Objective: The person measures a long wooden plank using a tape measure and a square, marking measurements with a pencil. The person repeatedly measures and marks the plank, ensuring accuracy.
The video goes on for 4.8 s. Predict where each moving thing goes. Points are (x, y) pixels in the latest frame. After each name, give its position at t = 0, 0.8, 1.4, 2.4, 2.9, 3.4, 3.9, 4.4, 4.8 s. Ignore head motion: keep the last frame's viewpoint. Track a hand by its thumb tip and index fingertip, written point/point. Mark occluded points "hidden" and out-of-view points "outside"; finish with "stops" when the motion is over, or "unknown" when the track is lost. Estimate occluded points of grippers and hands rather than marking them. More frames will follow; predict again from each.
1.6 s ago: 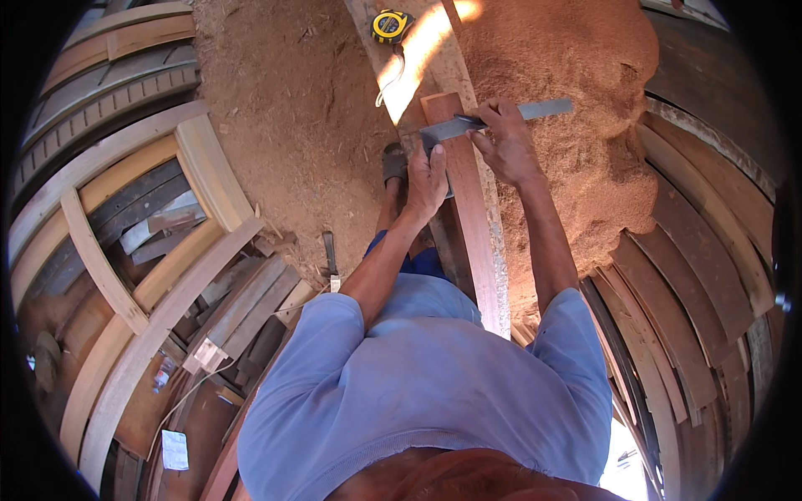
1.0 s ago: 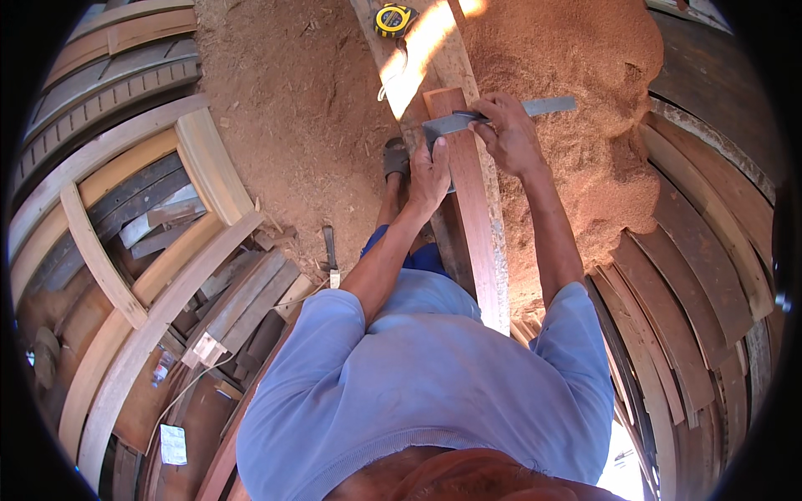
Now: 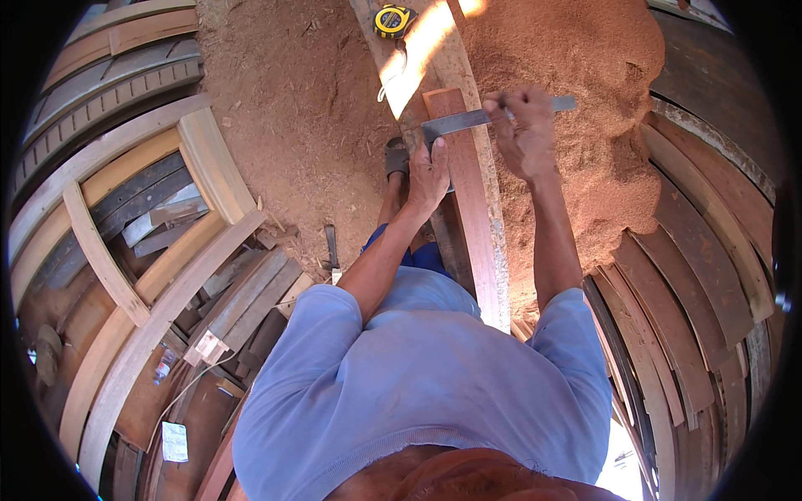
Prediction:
metal try square: (469, 119) (471, 118) (471, 118) (469, 119) (471, 119) (527, 182) (549, 316) (486, 379) (486, 372)
black marking pencil: (505, 109) (497, 100) (500, 97) (492, 96) (509, 101) (510, 203) (539, 310) (490, 364) (486, 358)
long reddish wooden plank: (474, 210) (474, 210) (474, 210) (474, 210) (474, 210) (474, 210) (473, 261) (464, 264) (461, 259)
left hand: (440, 140)/(444, 135) (438, 141)/(441, 136) (438, 142)/(442, 142) (437, 141)/(441, 136) (435, 141)/(443, 137) (494, 243)/(498, 221) (472, 236)/(479, 216) (466, 249)/(505, 223) (458, 263)/(488, 256)
right hand: (489, 107)/(493, 97) (482, 102)/(485, 101) (483, 100)/(486, 96) (473, 105)/(475, 98) (500, 98)/(500, 93) (497, 207)/(491, 204) (535, 306)/(531, 306) (491, 359)/(487, 363) (486, 358)/(485, 361)

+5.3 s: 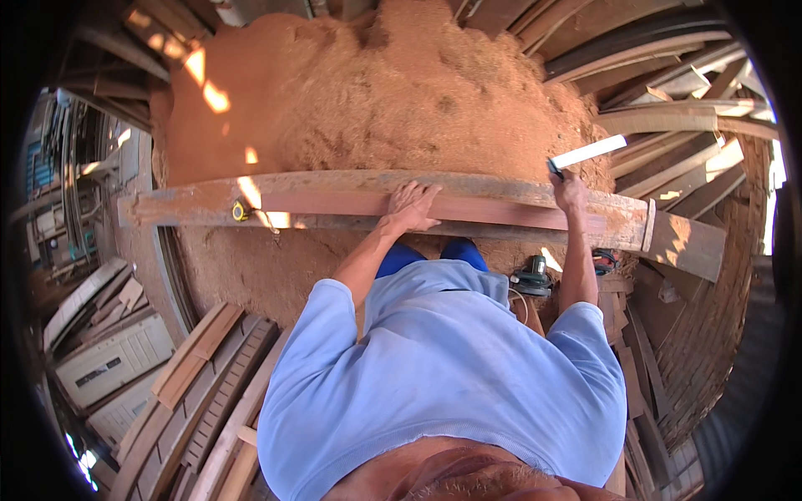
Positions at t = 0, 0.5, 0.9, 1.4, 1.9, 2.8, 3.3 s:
metal try square: (576, 155) (374, 151) (382, 147) (360, 154) stops
black marking pencil: (555, 169) (388, 179) (392, 169) (303, 184) (333, 190) (403, 207) hidden
yellow and black tape measure: (241, 210) (241, 210) (247, 201) (262, 209) (294, 211) (389, 224) (531, 221)
left hand: (436, 223)/(437, 187) (269, 204)/(247, 193) (267, 210)/(252, 190) (285, 217)/(263, 191) (301, 235)/(297, 186) (375, 226)/(390, 210) (447, 213)/(436, 208)
right hand: (551, 174)/(558, 174) (392, 187)/(394, 182) (395, 175)/(402, 175) (294, 199)/(309, 190) (332, 191)/(323, 202) (379, 232)/(394, 209) (514, 227)/(537, 212)

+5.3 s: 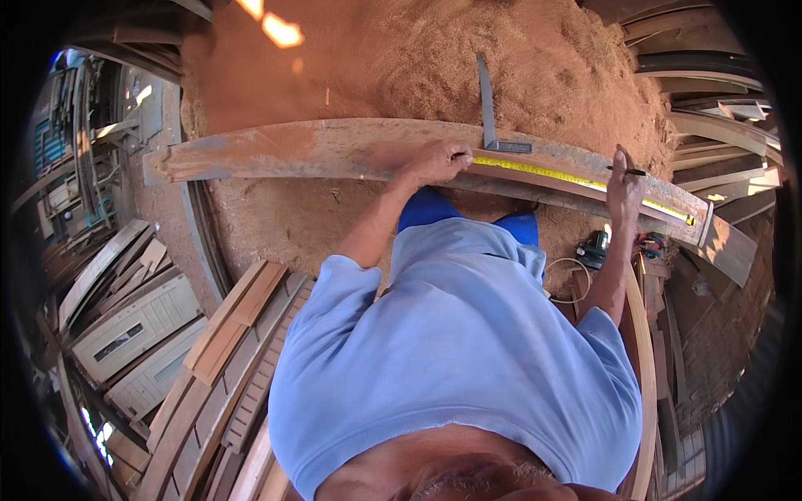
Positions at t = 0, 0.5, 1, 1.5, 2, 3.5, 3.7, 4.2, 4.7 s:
black marking pencil: (628, 170) (485, 156) (478, 162) (483, 162) stops
yellow and black tape measure: (456, 157) (359, 139) (349, 139) (377, 139) stops
left hand: (469, 161)/(466, 160) (373, 139)/(372, 142) (360, 140)/(361, 138) (386, 141)/(385, 139) stops
right hand: (618, 151)/(618, 148) (470, 151)/(476, 143) stops

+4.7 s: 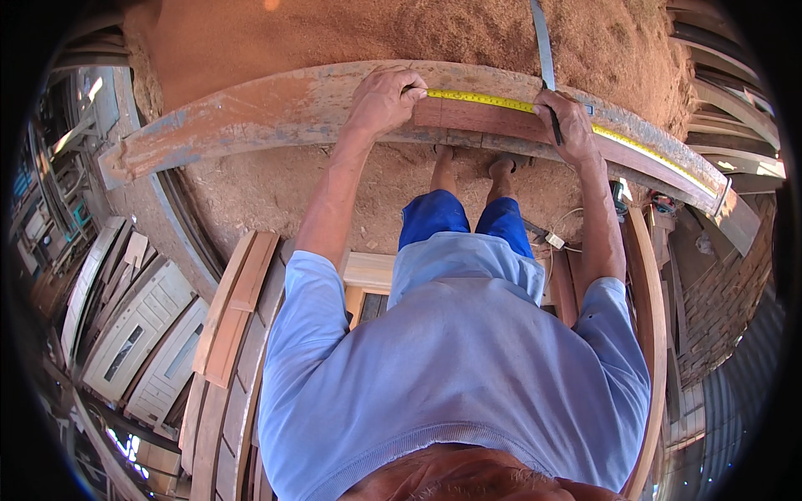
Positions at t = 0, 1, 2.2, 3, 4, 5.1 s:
black marking pencil: (556, 125) (570, 134) (513, 141) (510, 138) stops
right hand: (539, 108)/(541, 106) (550, 106)/(567, 84) (486, 121)/(489, 114) (480, 117)/(486, 113) stops

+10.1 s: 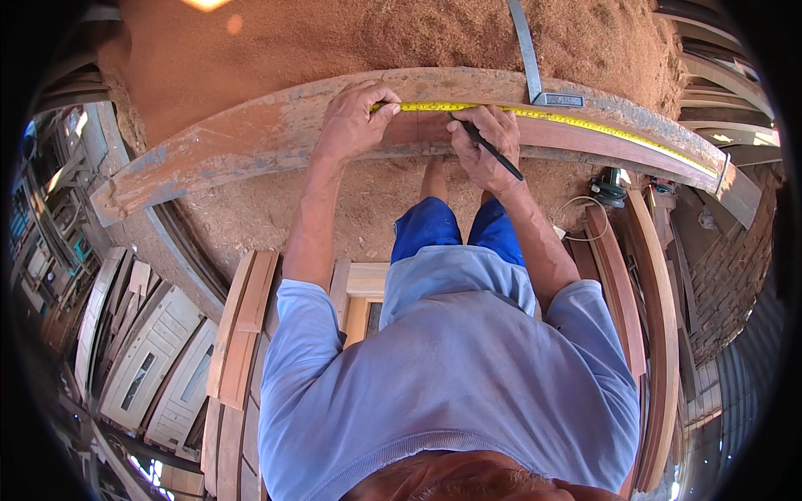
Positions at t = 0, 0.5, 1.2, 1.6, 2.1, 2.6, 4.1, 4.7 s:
black marking pencil: (487, 145) (489, 144) (516, 140) (562, 153) (511, 155) (488, 151) (489, 146) (570, 144)
right hand: (455, 127)/(460, 120) (455, 127)/(460, 120) (477, 117)/(476, 114) (544, 117)/(540, 103) (482, 130)/(484, 107) (458, 132)/(462, 123) (456, 127)/(459, 119) (551, 107)/(544, 91)

